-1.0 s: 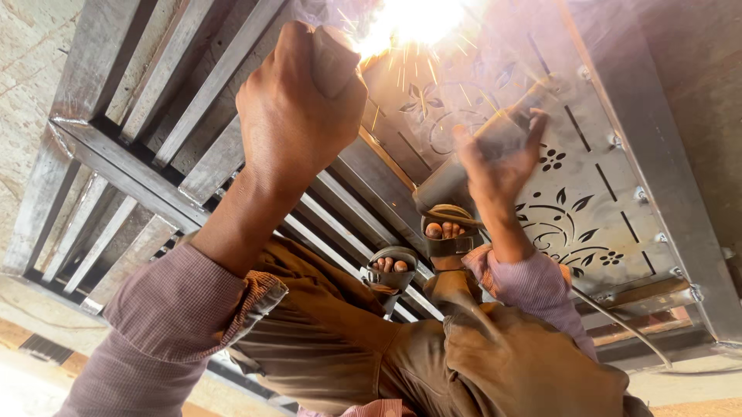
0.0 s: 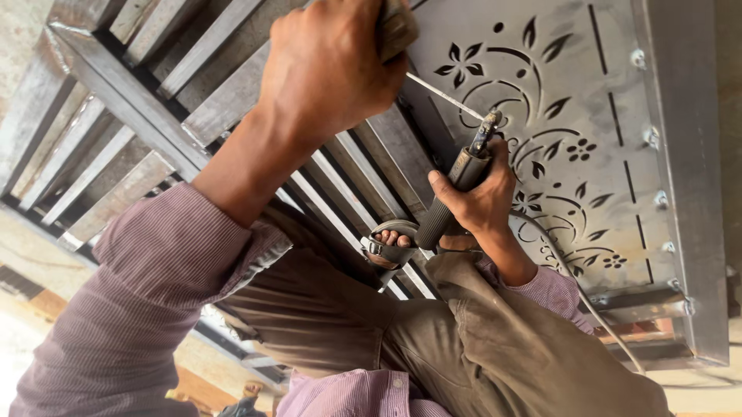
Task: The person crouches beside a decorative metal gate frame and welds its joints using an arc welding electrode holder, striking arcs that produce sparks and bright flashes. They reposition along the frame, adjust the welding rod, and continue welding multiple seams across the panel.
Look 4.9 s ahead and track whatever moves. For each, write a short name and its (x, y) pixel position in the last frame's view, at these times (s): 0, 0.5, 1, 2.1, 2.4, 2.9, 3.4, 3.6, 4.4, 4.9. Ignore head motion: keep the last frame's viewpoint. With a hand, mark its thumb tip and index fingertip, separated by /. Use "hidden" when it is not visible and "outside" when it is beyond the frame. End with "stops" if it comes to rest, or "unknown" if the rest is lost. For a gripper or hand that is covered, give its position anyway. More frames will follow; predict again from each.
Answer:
black electrode holder with welding rod: (461, 181) (454, 184) (445, 167) (440, 162) (438, 161) (437, 162) (432, 161) (432, 161) (430, 160) (429, 155)
small metal hammer: (395, 28) (379, 16) (411, 5) (412, 16) (412, 17) (407, 20) (409, 11) stops
left hand: (386, 53)/(381, 11) (388, 40)/outside (402, 30)/outside (412, 26)/(395, 17) (405, 23)/(399, 19) (404, 21)/(392, 31) (407, 26)/outside (404, 22)/outside (404, 22)/outside (409, 18)/(395, 3)
right hand: (433, 172)/(474, 155) (425, 180)/(464, 161) (418, 164)/(457, 150) (411, 157)/(450, 141) (409, 159)/(449, 141) (409, 160)/(448, 141) (405, 158)/(443, 139) (405, 159)/(443, 142) (402, 156)/(440, 136) (401, 151)/(440, 130)

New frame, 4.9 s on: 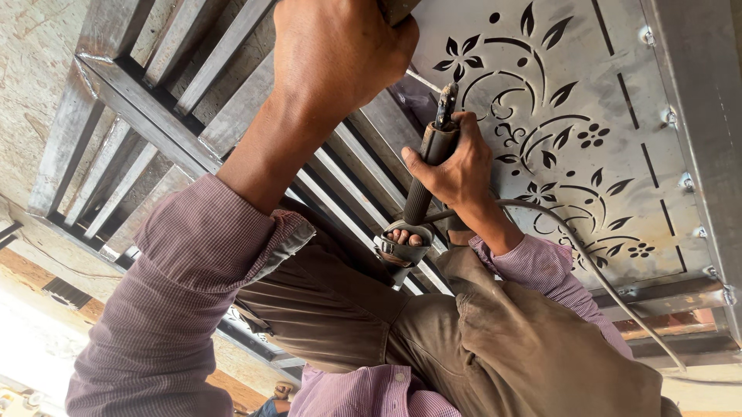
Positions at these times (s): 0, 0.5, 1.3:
black electrode holder with welding rod: (435, 151) (493, 172) (650, 196)
small metal hammer: (399, 9) (354, 80) (304, 160)
right hand: (406, 149)/(444, 125) (462, 170)/(505, 145) (637, 196)/(727, 154)

